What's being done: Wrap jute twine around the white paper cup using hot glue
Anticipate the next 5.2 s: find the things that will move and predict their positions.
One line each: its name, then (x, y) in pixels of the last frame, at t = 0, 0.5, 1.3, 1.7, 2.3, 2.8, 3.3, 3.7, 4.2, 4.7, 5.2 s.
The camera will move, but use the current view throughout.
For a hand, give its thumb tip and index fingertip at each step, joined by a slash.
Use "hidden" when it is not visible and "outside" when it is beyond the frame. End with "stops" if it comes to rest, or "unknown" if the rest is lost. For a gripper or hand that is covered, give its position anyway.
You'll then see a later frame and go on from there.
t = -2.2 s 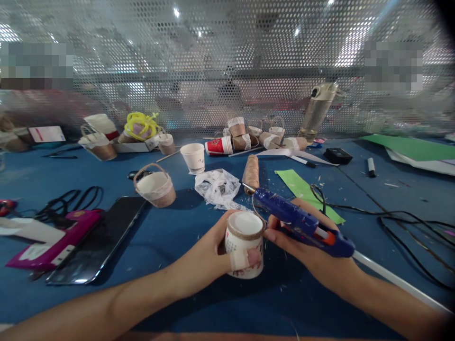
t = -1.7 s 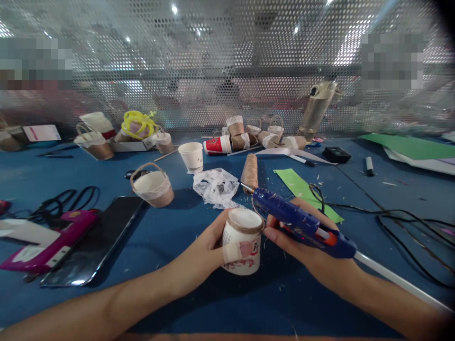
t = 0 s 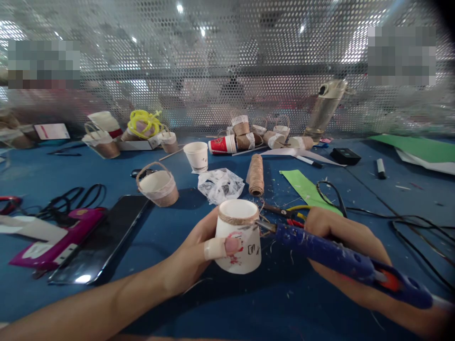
blue hot glue gun: (340, 260) (335, 265) (332, 265) (334, 269) (331, 270) (332, 270) (331, 257) (330, 252) (325, 234) (324, 235) (330, 226)
jute twine strand: (262, 216) (262, 216) (262, 216) (262, 216) (262, 216) (262, 216) (262, 216) (262, 216) (262, 216) (270, 230) (274, 236)
left hand: (236, 244)/(250, 216) (247, 236)/(245, 206) (250, 243)/(247, 218) (251, 244)/(249, 217) (251, 242)/(249, 216) (248, 244)/(249, 216) (242, 242)/(250, 217) (243, 239)/(250, 216) (255, 240)/(251, 215) (256, 238)/(247, 202) (261, 252)/(250, 219)
right hand: (306, 252)/(327, 262) (306, 247)/(325, 260) (307, 241)/(329, 258) (308, 244)/(330, 261) (307, 248)/(328, 260) (308, 244)/(330, 262) (309, 250)/(329, 257) (307, 246)/(330, 255) (282, 249)/(283, 229) (280, 247)/(283, 235) (284, 237)/(293, 241)

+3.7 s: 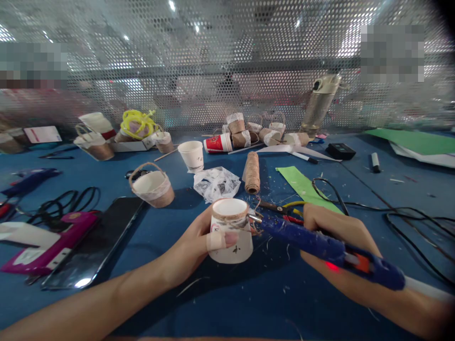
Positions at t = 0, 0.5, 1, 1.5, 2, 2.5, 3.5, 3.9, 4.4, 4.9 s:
white printed paper cup: (231, 231) (238, 233) (239, 231) (240, 239) (243, 243) (246, 249) (247, 255) (244, 252) (244, 255) (242, 286)
blue hot glue gun: (324, 247) (319, 230) (318, 230) (324, 221) (315, 216) (312, 216) (304, 216) (302, 209) (301, 212) (296, 215)
jute twine strand: (256, 210) (256, 210) (264, 227) (269, 233) (268, 229) (269, 230) (268, 230) (265, 226) (267, 227) (262, 228)
left hand: (238, 237)/(245, 215) (250, 238)/(246, 213) (251, 236)/(242, 200) (256, 250)/(245, 217) (258, 254)/(247, 218) (261, 262)/(250, 222) (260, 267)/(256, 222) (253, 258)/(251, 219) (251, 262)/(254, 222) (243, 339)/(264, 245)
right hand: (302, 242)/(324, 250) (277, 246)/(278, 225) (275, 244)/(278, 232) (279, 234)/(288, 237) (274, 229)/(284, 237) (272, 231)/(283, 235) (268, 234)/(284, 231) (269, 224)/(279, 228) (269, 229)/(282, 231) (269, 233)/(272, 226)

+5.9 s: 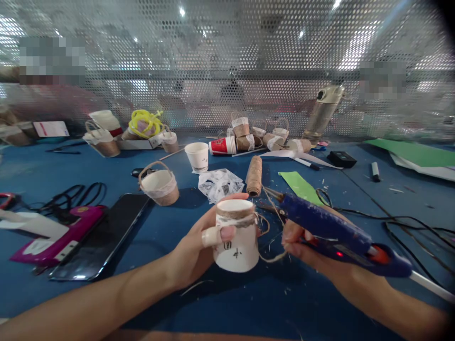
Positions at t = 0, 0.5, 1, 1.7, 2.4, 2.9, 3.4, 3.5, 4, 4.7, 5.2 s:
white printed paper cup: (236, 235) (233, 224) (233, 232) (236, 232) (235, 234) (234, 235) (237, 229) (237, 229) (238, 225) (235, 230) (235, 230)
blue hot glue gun: (340, 236) (336, 266) (353, 243) (336, 251) (335, 254) (342, 269) (337, 270) (337, 271) (333, 269) (331, 261) (331, 262)
jute twine strand: (273, 259) (271, 263) (268, 221) stops
left hand: (233, 233)/(246, 200) (228, 214)/(243, 199) (229, 215)/(247, 204) (228, 227)/(248, 208) (229, 241)/(238, 202) (232, 237)/(239, 201) (234, 230)/(237, 200) (235, 231)/(237, 201) (240, 230)/(240, 199) (238, 232)/(240, 203) (239, 234)/(242, 202)
right hand: (288, 247)/(297, 240) (292, 301)/(300, 279) (301, 240)/(313, 242) (299, 245)/(320, 255) (306, 250)/(329, 258) (304, 246)/(329, 265) (304, 243)/(330, 264) (306, 244)/(330, 264) (303, 245)/(325, 261) (306, 248)/(327, 258) (309, 241)/(327, 259)

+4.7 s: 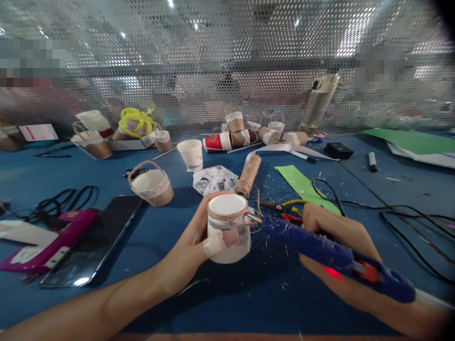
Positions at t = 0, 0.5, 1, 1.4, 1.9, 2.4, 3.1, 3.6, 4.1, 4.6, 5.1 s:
white printed paper cup: (229, 228) (229, 228) (228, 229) (228, 228) (230, 229) (229, 229) (230, 230) (238, 231) (240, 231) (240, 235) (244, 241)
blue hot glue gun: (327, 255) (327, 255) (327, 255) (328, 256) (328, 255) (328, 254) (329, 255) (319, 239) (313, 248) (327, 232) (318, 223)
jute twine strand: (256, 218) (256, 218) (256, 218) (256, 218) (256, 218) (256, 218) (256, 218) (256, 218) (262, 238) (267, 236) (269, 232)
left hand: (231, 230)/(233, 200) (232, 232)/(236, 199) (226, 233)/(236, 200) (229, 233)/(238, 201) (229, 232)/(237, 200) (227, 232)/(240, 206) (227, 234)/(242, 207) (246, 232)/(244, 205) (252, 235)/(243, 205) (254, 239)/(245, 215) (255, 250)/(249, 220)
right hand: (302, 242)/(323, 252) (305, 235)/(322, 253) (303, 242)/(322, 252) (305, 249)/(324, 255) (305, 240)/(323, 253) (304, 245)/(324, 253) (302, 243)/(324, 253) (274, 244)/(292, 236) (275, 244)/(282, 239) (275, 240)/(284, 235) (273, 235)/(283, 237)

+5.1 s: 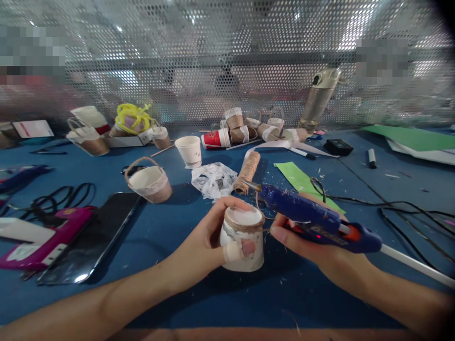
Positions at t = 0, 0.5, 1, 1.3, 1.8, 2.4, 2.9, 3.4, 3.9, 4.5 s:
white printed paper cup: (242, 238) (245, 241) (247, 245) (244, 246) (243, 244) (230, 232) (233, 228) (236, 232) (230, 223) (230, 222)
blue hot glue gun: (317, 219) (315, 218) (313, 218) (306, 214) (304, 212) (310, 211) (321, 230) (321, 250) (333, 242) (337, 260)
jute twine strand: (267, 228) (268, 227) (268, 228) (267, 225) (266, 222) (261, 221) (261, 220) (256, 216) stops
left hand: (254, 246)/(247, 216) (254, 250)/(249, 217) (256, 255)/(253, 220) (250, 250)/(252, 211) (248, 246)/(251, 212) (231, 230)/(238, 203) (230, 222)/(242, 202) (232, 219)/(251, 207) (235, 230)/(241, 200) (245, 234)/(234, 196)
right hand: (271, 232)/(282, 233) (272, 229)/(283, 231) (272, 232)/(283, 231) (268, 230)/(280, 229) (267, 224)/(279, 227) (271, 223)/(279, 219) (274, 240)/(282, 229) (275, 266)/(287, 251) (295, 239)/(310, 244) (300, 236)/(317, 251)

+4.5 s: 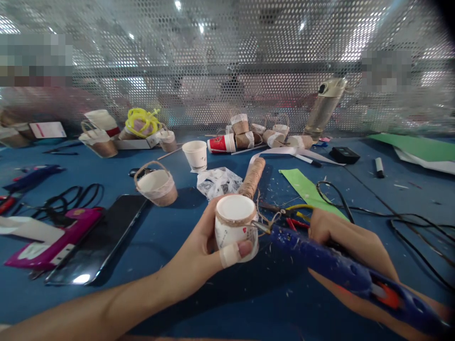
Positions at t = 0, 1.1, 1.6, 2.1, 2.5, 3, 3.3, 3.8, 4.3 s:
white printed paper cup: (237, 229) (238, 231) (236, 230) (237, 234) (237, 235) (240, 240) (241, 240) (241, 238) (241, 236)
blue hot glue gun: (347, 274) (339, 277) (340, 272) (344, 271) (341, 261) (352, 243) (321, 242) (302, 253) (321, 254)
jute twine strand: (264, 222) (264, 222) (264, 222) (264, 222) (264, 222) (264, 222) (264, 222) (255, 241) (261, 241)
left hand: (253, 242)/(241, 203) (254, 242)/(242, 202) (251, 244)/(244, 210) (249, 248)/(243, 210) (243, 253)/(249, 213) (244, 252)/(252, 220) (249, 248)/(250, 218) (256, 248)/(250, 216) (257, 248)/(248, 217)
right hand: (307, 246)/(326, 262) (312, 246)/(330, 264) (308, 243)/(328, 261) (312, 255)/(335, 261) (310, 251)/(331, 259) (305, 235)/(310, 240) (273, 253)/(282, 233) (263, 248)/(270, 240) (273, 249)/(280, 243)

